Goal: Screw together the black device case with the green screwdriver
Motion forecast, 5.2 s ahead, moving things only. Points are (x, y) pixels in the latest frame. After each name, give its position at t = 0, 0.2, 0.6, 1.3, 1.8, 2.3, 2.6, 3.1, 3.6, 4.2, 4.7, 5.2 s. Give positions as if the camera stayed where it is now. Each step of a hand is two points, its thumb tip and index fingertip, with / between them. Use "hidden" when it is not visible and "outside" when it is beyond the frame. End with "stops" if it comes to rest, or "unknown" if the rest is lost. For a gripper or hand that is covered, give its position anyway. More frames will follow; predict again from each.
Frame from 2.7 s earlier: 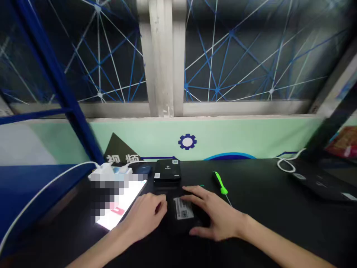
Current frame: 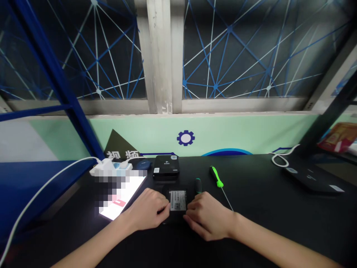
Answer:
left hand: (167, 205)/(158, 217) (166, 204)/(158, 216) (165, 205)/(157, 216) (167, 217)/(158, 221) (168, 191)/(162, 205) (170, 194)/(160, 203) (168, 195)/(159, 204) (170, 194)/(176, 186) (171, 194)/(175, 185) (170, 194)/(175, 185) (171, 195)/(175, 186) (169, 186)/(172, 180)
right hand: (186, 220)/(195, 226) (185, 222)/(194, 226) (187, 212)/(196, 219) (185, 202)/(193, 208) (182, 223)/(192, 228) (182, 223)/(192, 229) (191, 195)/(203, 206) (199, 178)/(203, 181) (196, 184)/(195, 179) (194, 187)/(190, 182) (189, 222)/(184, 186) (188, 218)/(184, 178)

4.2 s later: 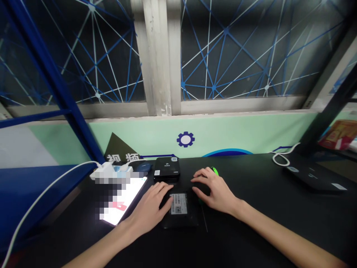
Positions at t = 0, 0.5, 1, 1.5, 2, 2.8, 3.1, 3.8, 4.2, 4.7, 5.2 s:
black device case: (180, 207) (180, 207) (179, 202) (177, 195) (178, 192) (178, 199) (177, 201) (174, 203) (177, 202) (179, 201) (180, 202)
left hand: (172, 197)/(176, 188) (172, 198)/(176, 188) (170, 189)/(173, 182) (159, 179)/(169, 176) (160, 184)/(174, 185) (169, 195)/(174, 189) (169, 196)/(174, 187) (168, 195)/(165, 185) (167, 196)/(161, 203) (170, 197)/(156, 214) (170, 198)/(156, 213)
right hand: (195, 189)/(192, 184) (191, 225)/(186, 188) (189, 221)/(185, 180) (192, 199)/(188, 178) (195, 198)/(190, 189) (197, 218)/(185, 207) (192, 227)/(185, 213) (194, 203)/(183, 197) (193, 203)/(185, 197) (199, 183)/(198, 168) (197, 183)/(196, 179)

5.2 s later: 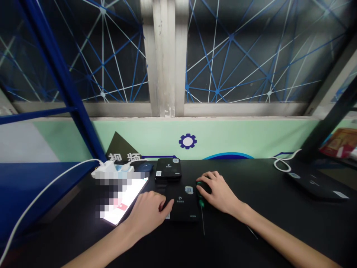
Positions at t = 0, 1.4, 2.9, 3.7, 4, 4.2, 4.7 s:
black device case: (181, 203) (186, 203) (191, 196) (193, 181) (194, 179) stops
black device case: (168, 168) (168, 168) (168, 168) (169, 170) (170, 174) (170, 176) (167, 189)
bright green and black screwdriver: hidden (218, 212) (227, 221) stops
left hand: (172, 199)/(157, 214) (175, 202)/(162, 214) (172, 197)/(174, 178) stops
right hand: (198, 186)/(197, 182) (204, 189)/(200, 187) (199, 213)/(188, 194) (201, 193)/(188, 187) stops

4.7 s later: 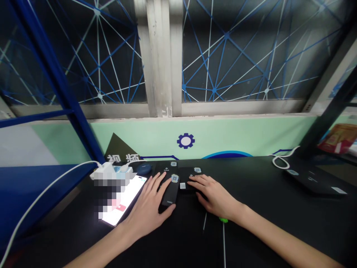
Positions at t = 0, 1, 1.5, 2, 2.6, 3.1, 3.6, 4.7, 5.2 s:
black device case: (166, 188) (165, 205) (165, 206) (165, 206) (165, 206) (166, 205) (170, 208) (173, 208) (174, 206)
left hand: (173, 203)/(173, 179) (173, 201)/(173, 178) (173, 202)/(171, 183) (173, 202)/(171, 183) (173, 203)/(172, 187) (171, 199)/(173, 187) (171, 201)/(175, 192) (170, 197)/(172, 187) (170, 198)/(174, 184)
right hand: (199, 193)/(187, 184) (198, 189)/(191, 188) (196, 191)/(189, 181) (197, 190)/(190, 181) (197, 190)/(191, 178) (197, 190)/(191, 180) (201, 196)/(192, 188) (189, 216)/(183, 186) (189, 207)/(188, 188)

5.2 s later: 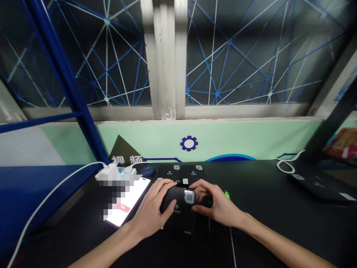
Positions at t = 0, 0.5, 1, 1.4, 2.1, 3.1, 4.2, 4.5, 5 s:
left hand: (174, 200)/(178, 186) (164, 185)/(175, 186) (173, 194)/(181, 200) (176, 204)/(180, 195) (176, 205)/(180, 194) (177, 204)/(179, 193) (183, 234)/(184, 191) (182, 232)/(183, 186) (184, 228)/(181, 190)
right hand: (193, 209)/(192, 190) (200, 205)/(194, 191) (203, 223)/(193, 216) (197, 242)/(187, 223) (207, 185)/(205, 187) (213, 183)/(223, 192) (209, 182)/(221, 192) (209, 182)/(220, 192) (219, 179)/(229, 186)

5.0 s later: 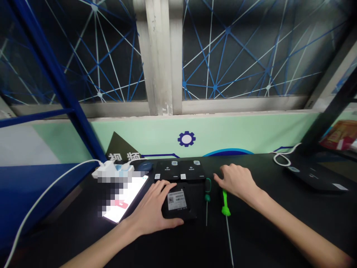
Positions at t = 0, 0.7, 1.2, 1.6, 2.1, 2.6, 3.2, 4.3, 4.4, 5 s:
bright green and black screwdriver: (225, 202) (220, 184) (222, 176) (213, 186) (210, 193) (228, 180) (217, 168) (189, 165) stops
dark green screwdriver: (208, 192) (208, 192) (208, 192) (207, 199) (202, 188) (197, 201) stops
left hand: (181, 222)/(178, 185) (180, 213)/(178, 185) (180, 211)/(179, 187) (179, 212)/(180, 188) (179, 210)/(179, 188) (175, 198)/(172, 184) (174, 196)/(174, 185) (169, 191)/(167, 187) stops
right hand: (217, 173)/(226, 179) (211, 171)/(214, 169) (213, 161)/(215, 167) (205, 190)/(209, 197) (201, 197)/(197, 195) (211, 164)/(220, 180) (224, 156)/(217, 162) (185, 183)/(189, 185) stops

